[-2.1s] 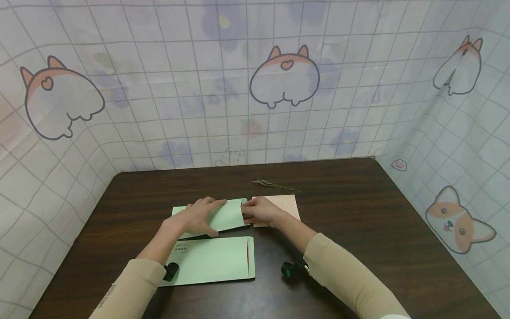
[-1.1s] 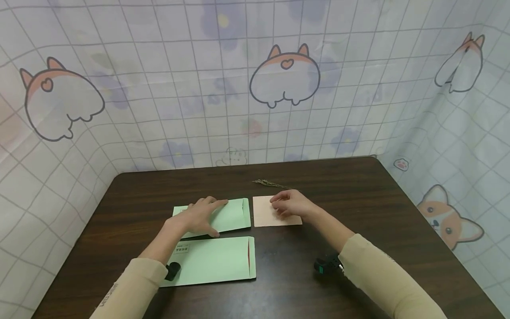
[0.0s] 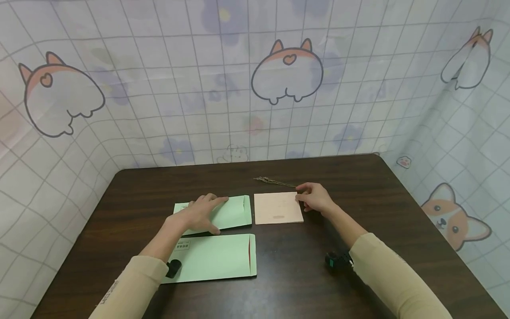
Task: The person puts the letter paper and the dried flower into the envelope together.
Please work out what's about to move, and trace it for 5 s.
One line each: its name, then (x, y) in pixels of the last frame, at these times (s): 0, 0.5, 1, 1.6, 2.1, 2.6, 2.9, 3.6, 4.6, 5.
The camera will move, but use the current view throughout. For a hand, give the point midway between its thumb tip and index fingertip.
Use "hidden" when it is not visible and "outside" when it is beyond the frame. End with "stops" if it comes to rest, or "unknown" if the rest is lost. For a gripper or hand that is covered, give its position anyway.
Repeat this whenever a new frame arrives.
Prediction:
peach letter paper: (278, 208) (277, 208) (276, 208) (278, 207) (279, 199) (274, 201) (271, 204) (269, 210) (264, 209) (261, 209)
right hand: (294, 192) (293, 195) (292, 193) (294, 191) (298, 186) (293, 188) (290, 190) (286, 193) (281, 194) (277, 195)

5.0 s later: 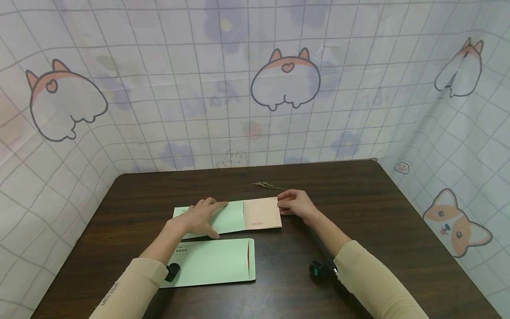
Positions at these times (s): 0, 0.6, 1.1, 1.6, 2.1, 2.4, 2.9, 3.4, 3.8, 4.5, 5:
peach letter paper: (260, 214) (257, 214) (256, 214) (255, 214) (253, 215) (253, 215) (252, 215) (250, 215) (248, 215) (247, 215) hidden
right hand: (276, 200) (272, 200) (269, 201) (266, 200) (263, 201) (261, 201) (259, 202) (257, 202) (255, 202) (248, 203) (247, 204)

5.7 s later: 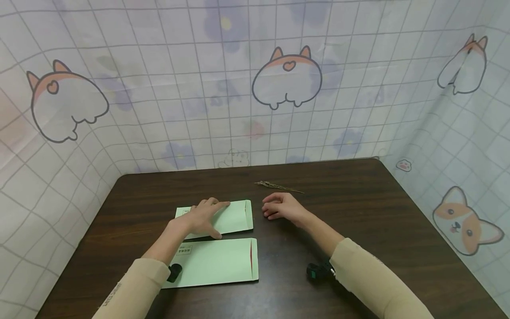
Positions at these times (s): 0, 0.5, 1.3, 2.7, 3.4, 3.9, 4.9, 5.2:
dried flower sprig: (277, 187) (277, 187) (277, 187) (278, 186) (277, 186) (277, 189) (268, 207) (263, 210)
right hand: (264, 202) (286, 194) (299, 187) (298, 190) (298, 190) (299, 191) (290, 202) (284, 204)

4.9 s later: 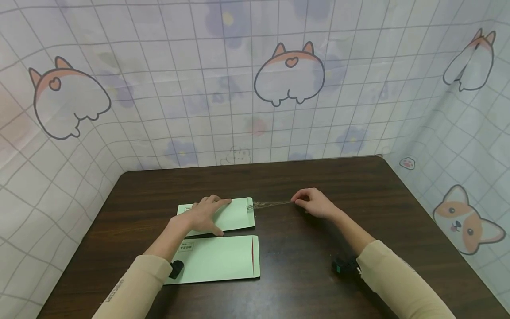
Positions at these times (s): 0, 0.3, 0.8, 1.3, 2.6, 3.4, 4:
dried flower sprig: (270, 205) (264, 207) (256, 209) (253, 211) (249, 211) hidden hidden
right hand: (292, 200) (286, 201) (276, 203) (269, 206) (253, 208) stops

